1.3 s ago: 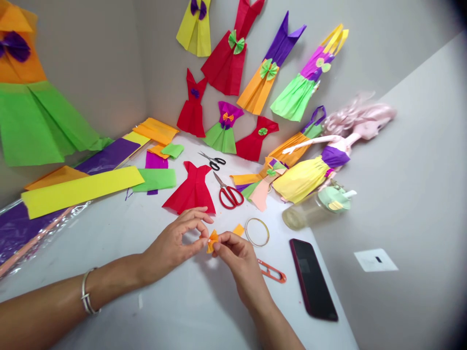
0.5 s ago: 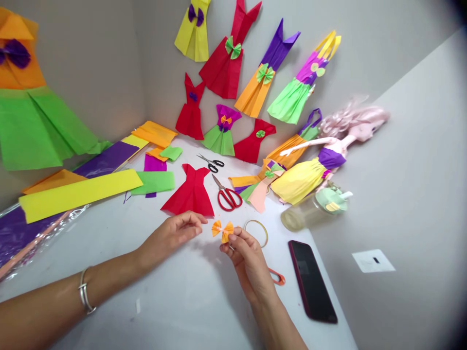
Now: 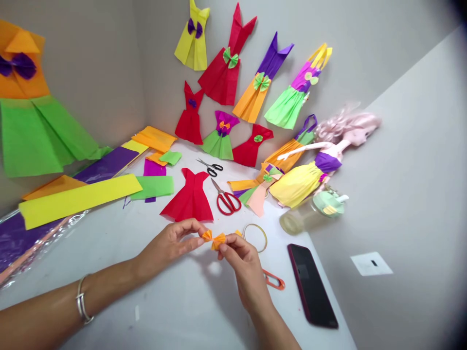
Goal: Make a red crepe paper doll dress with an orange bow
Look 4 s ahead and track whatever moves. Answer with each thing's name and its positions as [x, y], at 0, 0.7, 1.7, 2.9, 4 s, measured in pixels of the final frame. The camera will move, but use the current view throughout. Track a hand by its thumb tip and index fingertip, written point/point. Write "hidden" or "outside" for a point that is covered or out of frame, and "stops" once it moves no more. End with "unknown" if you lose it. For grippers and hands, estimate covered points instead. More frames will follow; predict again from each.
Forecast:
orange paper bow: [214, 239] [213, 247] [194, 185] stops
left hand: [205, 240]/[206, 239] [194, 234]/[205, 237] [171, 191]/[174, 186] [173, 196]/[178, 192] [171, 191]/[173, 187]
right hand: [222, 242]/[219, 244] [222, 242]/[222, 239] [200, 184]/[203, 182] [198, 184]/[194, 186] [197, 183]/[195, 186]

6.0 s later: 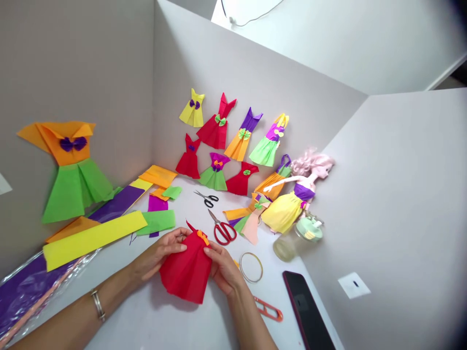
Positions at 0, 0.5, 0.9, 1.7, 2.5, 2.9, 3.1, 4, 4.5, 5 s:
orange paper bow: [203, 237] [191, 255] [182, 246] [185, 246] [192, 251] stops
red crepe paper dress: [189, 264] [188, 278] [178, 270] [180, 267] [185, 276] stops
red-handled scissors: [221, 228] [221, 228] [221, 228] [221, 228] [227, 243] [257, 252] [256, 250] [225, 245] [230, 256] [214, 263]
thin roll of tape: [250, 266] [250, 266] [250, 266] [250, 266] [250, 266] [250, 266] [247, 264] [214, 267] [219, 280] [209, 296]
left hand: [188, 243]/[191, 236] [189, 242]/[189, 238] [185, 236]/[179, 231] [185, 236]/[182, 230] [188, 239]/[186, 225] [190, 242]/[189, 236] [196, 251]/[195, 246] [198, 264]/[200, 266] [194, 257]/[191, 261] [180, 264]/[179, 269]
right hand: [205, 247]/[199, 243] [199, 262]/[198, 243] [192, 271]/[185, 275] [234, 240]/[229, 239] [234, 250]/[233, 233] [261, 259]/[259, 245] [257, 255]/[254, 243] [228, 254]/[223, 239] [223, 264]/[222, 245] [204, 276]/[203, 254]

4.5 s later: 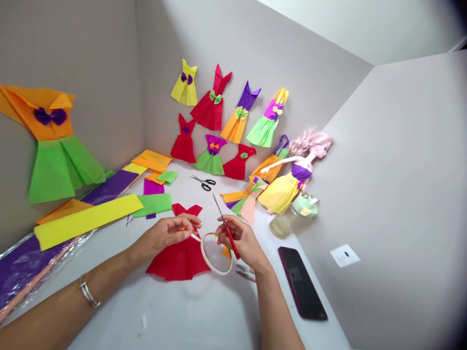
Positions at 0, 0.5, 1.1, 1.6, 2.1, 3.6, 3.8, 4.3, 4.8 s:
red-handled scissors: [228, 230] [212, 236] [239, 241] [247, 264] [268, 251] [230, 233] stops
thin roll of tape: [217, 253] [207, 266] [174, 268] [201, 257] [240, 250] [225, 220] stops
short white strip of tape: hidden hidden hidden hidden [240, 226] [190, 225] [192, 227] [198, 224] [191, 228]
left hand: [192, 232]/[189, 236] [176, 236]/[176, 240] [185, 222]/[190, 225] [216, 220]/[217, 224] [252, 215]/[254, 218] [185, 222]/[189, 222] [186, 223]/[189, 224] [185, 217]/[188, 219] [188, 224]/[192, 223]
right hand: [221, 239]/[220, 222] [202, 249]/[201, 229] [227, 256]/[228, 229] [231, 290]/[226, 249] [255, 256]/[255, 248] [199, 226]/[196, 229] [201, 228]/[200, 233] [208, 227]/[207, 231] [204, 239]/[195, 235]

